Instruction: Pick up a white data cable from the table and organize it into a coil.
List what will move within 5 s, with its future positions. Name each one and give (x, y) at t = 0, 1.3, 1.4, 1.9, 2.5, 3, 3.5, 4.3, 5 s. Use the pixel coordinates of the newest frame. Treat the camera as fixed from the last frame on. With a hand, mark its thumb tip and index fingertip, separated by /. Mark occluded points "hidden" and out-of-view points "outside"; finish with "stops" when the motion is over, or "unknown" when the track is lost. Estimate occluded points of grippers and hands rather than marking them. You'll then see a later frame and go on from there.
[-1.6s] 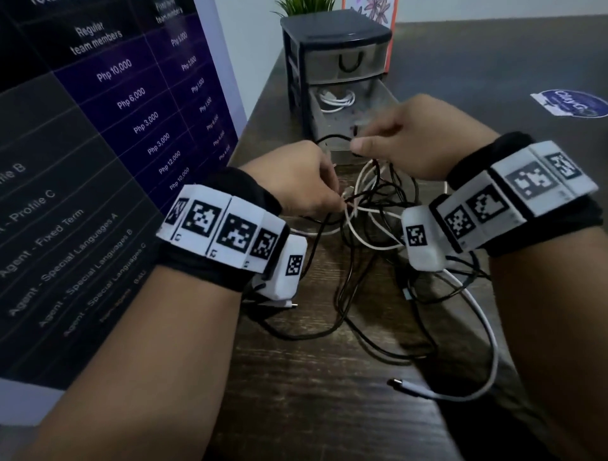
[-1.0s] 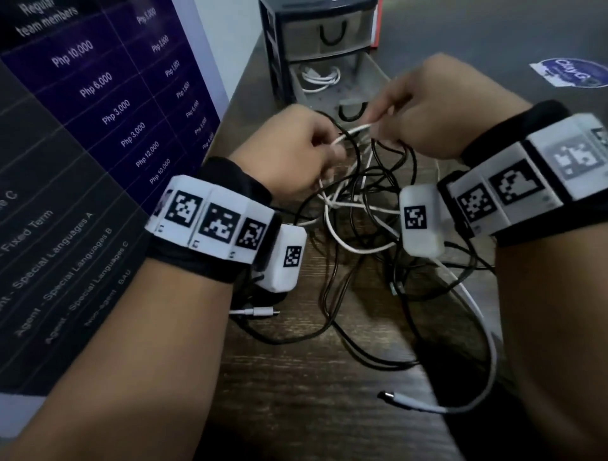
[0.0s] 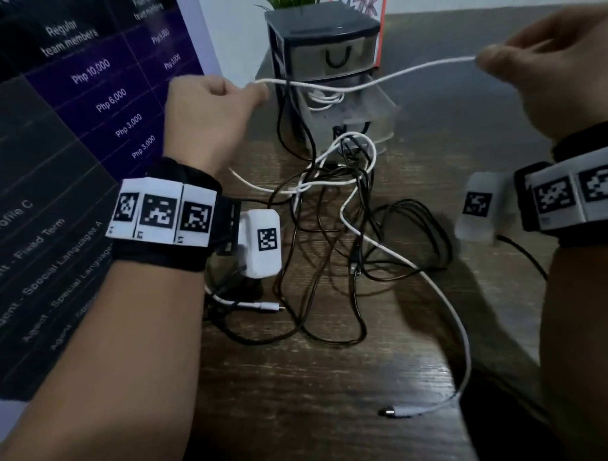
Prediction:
thin white data cable: (371, 84) (405, 114) (405, 121) (353, 71) (342, 60) (363, 123) (332, 114) (336, 99) (312, 81)
tangled black cables: (333, 228) (347, 229) (347, 226) (339, 233) stops
left hand: (269, 81)/(249, 112) (343, 186)/(341, 191) (351, 183)/(351, 184) (335, 132)/(349, 142) (315, 96)/(329, 98) (265, 156)/(286, 104) (290, 113)/(309, 108) (302, 130)/(324, 110) (265, 64)/(251, 67)
right hand: (484, 27)/(500, 59) (465, 15)/outside (476, 10)/outside (436, 13)/(412, 9) (341, 122)/(353, 124) (473, 18)/(460, 67) (395, 125)/(381, 128) (430, 127)/(425, 125) (360, 126)/(367, 137)

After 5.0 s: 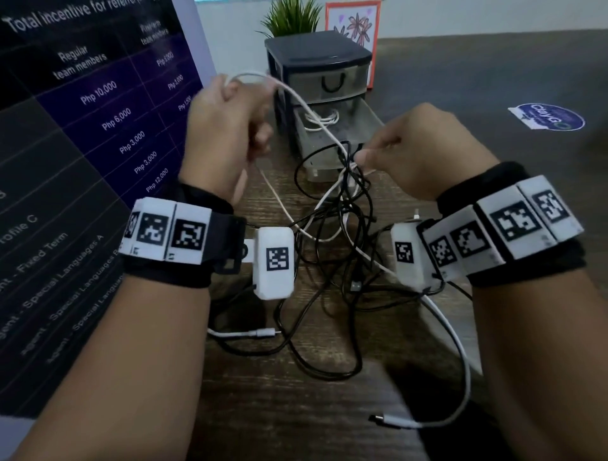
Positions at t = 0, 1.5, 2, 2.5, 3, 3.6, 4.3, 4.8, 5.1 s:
thin white data cable: (309, 109) (400, 144) (358, 117) (394, 77) (332, 109) (357, 63) (331, 89) (335, 67) (311, 117)
left hand: (266, 94)/(253, 98) (334, 159)/(339, 170) (347, 122)/(331, 161) (329, 140)/(337, 152) (351, 101)/(348, 124) (313, 96)/(339, 109) (301, 96)/(295, 126) (328, 89)/(373, 122) (270, 31)/(317, 48)
right hand: (353, 149)/(360, 159) (490, 64)/(482, 36) (340, 114)/(346, 130) (453, 74)/outside (336, 98)/(333, 108) (376, 83)/(357, 73) (308, 129)/(316, 147) (368, 48)/(344, 71) (299, 149)/(314, 178)

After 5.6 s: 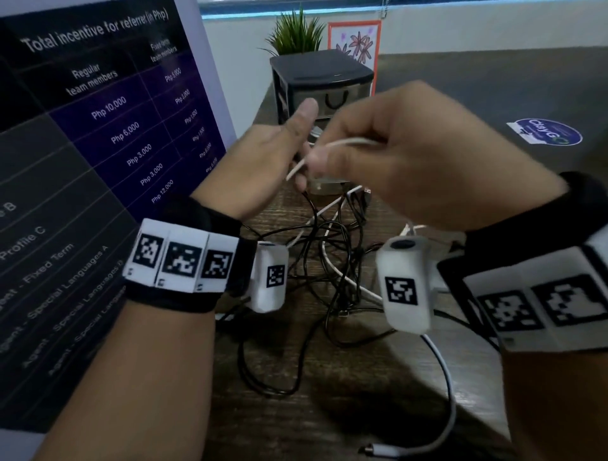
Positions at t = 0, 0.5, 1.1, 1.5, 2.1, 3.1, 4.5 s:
thin white data cable: (337, 143) (289, 132) (305, 124) (279, 123) (308, 132) (335, 131) (327, 156)
left hand: (308, 101)/(310, 178) (317, 69)/(302, 138) (297, 86)/(304, 162) (300, 47)/(295, 113) (313, 88)/(313, 169) (318, 82)/(303, 183) (306, 84)/(294, 130)
right hand: (303, 151)/(312, 178) (320, 107)/(307, 134) (316, 110)/(314, 137) (318, 120)/(314, 142) (319, 118)/(321, 147) (303, 138)/(312, 144) (324, 129)/(312, 128)

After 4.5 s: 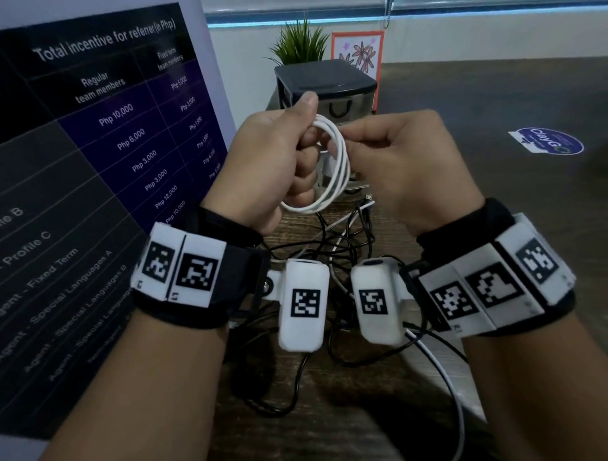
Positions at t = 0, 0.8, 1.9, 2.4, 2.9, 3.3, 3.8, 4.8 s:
thin white data cable: (333, 166) (326, 154) (316, 145) (313, 153) (330, 133) (374, 121) (361, 114) (331, 151)
left hand: (313, 97)/(300, 142) (308, 89)/(308, 139) (308, 84)/(309, 132) (317, 106)/(309, 145) (300, 65)/(333, 116) (317, 157)/(353, 147) (327, 120)/(337, 101) (322, 161)/(316, 153)
right hand: (329, 140)/(318, 139) (315, 170)/(329, 137) (321, 154)/(333, 139) (351, 154)/(335, 140) (353, 86)/(350, 143) (392, 91)/(403, 124) (375, 105)/(396, 140) (343, 121)/(345, 149)

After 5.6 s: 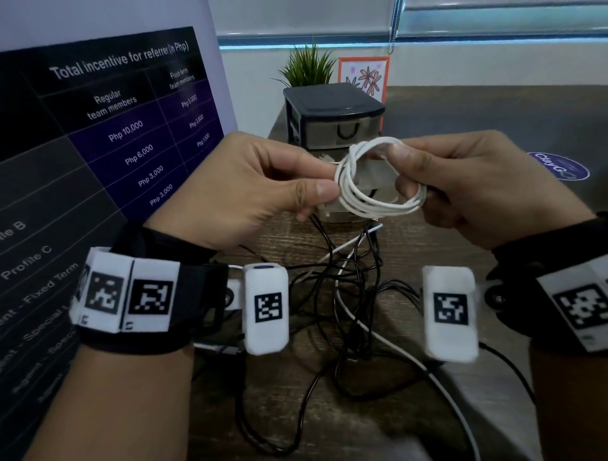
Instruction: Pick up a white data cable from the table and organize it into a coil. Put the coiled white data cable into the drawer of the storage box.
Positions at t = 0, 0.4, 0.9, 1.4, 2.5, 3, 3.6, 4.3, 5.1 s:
thin white data cable: (378, 178) (362, 159) (355, 159) (356, 167) (338, 164) (345, 167) (357, 173) stops
thicker white data cable: (380, 338) (380, 338) (380, 338) (380, 338) (380, 338) (380, 338) (380, 338) (378, 319) (432, 225)
tangled black cables: (347, 309) (347, 309) (347, 309) (347, 309) (347, 309) (336, 310) (333, 301) (345, 299) (342, 282)
left hand: (333, 193)/(347, 170) (325, 159)/(323, 155) (331, 183)/(314, 167) (339, 184)/(324, 193) (336, 183)/(323, 191) (323, 226)/(317, 228) (322, 258)/(315, 238) (362, 214)/(359, 211) (321, 226)/(317, 227)
right hand: (399, 144)/(372, 159) (385, 136)/(372, 151) (367, 136)/(366, 149) (373, 146)/(381, 145) (335, 184)/(349, 186) (327, 192)/(322, 196) (358, 246)/(350, 235) (382, 234)/(369, 229) (433, 108)/(434, 133)

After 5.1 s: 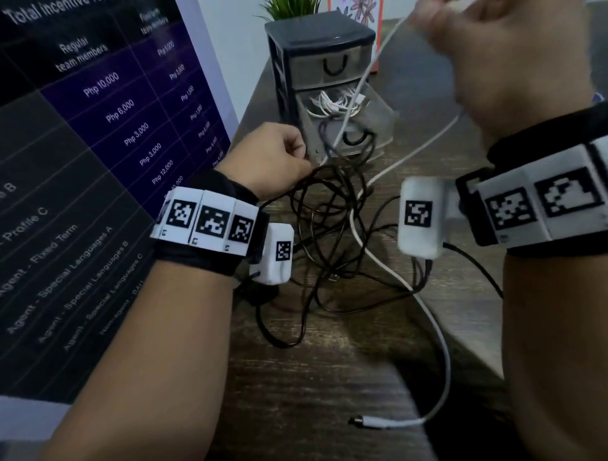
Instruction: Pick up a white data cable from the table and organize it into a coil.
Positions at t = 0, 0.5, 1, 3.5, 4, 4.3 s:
thicker white data cable: (418, 152) (422, 151) (417, 150) (300, 116) (310, 105) (353, 92)
tangled black cables: (333, 223) (351, 227) (336, 212) (326, 237) stops
left hand: (308, 167)/(302, 166) (348, 162)/(360, 158) (320, 112)/(326, 112) (207, 11)/(203, 55) (266, 9)/outside (325, 68)/(316, 95)

